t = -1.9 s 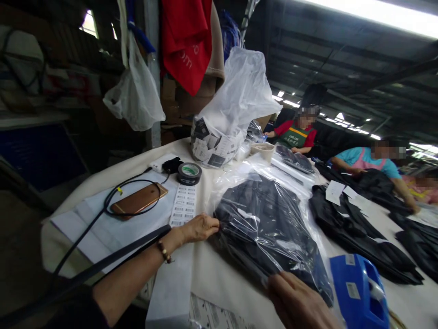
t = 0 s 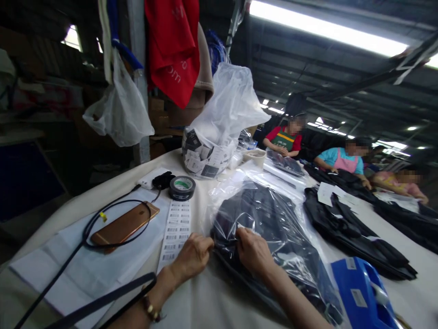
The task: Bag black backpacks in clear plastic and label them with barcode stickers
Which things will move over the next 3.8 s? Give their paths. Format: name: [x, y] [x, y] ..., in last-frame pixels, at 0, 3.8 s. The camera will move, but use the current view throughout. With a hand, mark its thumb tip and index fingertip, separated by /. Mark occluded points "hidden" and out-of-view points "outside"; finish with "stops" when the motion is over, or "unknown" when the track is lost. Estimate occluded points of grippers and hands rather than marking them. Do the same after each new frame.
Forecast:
black backpack in clear plastic bag: [272, 242] [266, 233]
left hand: [202, 252]/[210, 254] [225, 191]/[222, 196]
right hand: [242, 241]/[236, 240] [338, 261]/[334, 258]

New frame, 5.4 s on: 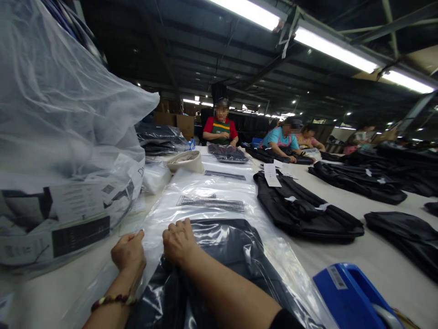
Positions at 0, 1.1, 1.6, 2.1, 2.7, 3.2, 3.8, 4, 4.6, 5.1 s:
black backpack in clear plastic bag: [219, 279] outside outside stops

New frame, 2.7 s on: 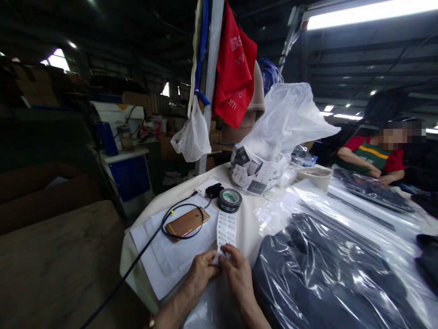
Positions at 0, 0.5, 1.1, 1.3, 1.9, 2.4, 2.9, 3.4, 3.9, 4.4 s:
small barcode sticker: hidden hidden hidden hidden hidden hidden [229, 247] [231, 274] [260, 303] [360, 256]
left hand: [222, 274]/[228, 258] [225, 266]/[227, 259] [225, 261]/[224, 257] [227, 259]/[225, 256] [226, 262]/[224, 259] [227, 264]/[222, 257] [221, 266]/[220, 260] [217, 259]/[213, 271] [265, 297]/[255, 304] [363, 254]/[350, 254]
right hand: [223, 259]/[220, 249] [220, 254]/[220, 248] [219, 255]/[218, 250] [220, 252]/[217, 250] [221, 252]/[218, 251] [221, 254]/[218, 254] [232, 246]/[230, 246] [233, 285]/[221, 278] [262, 315]/[250, 316] [373, 325]/[351, 290]

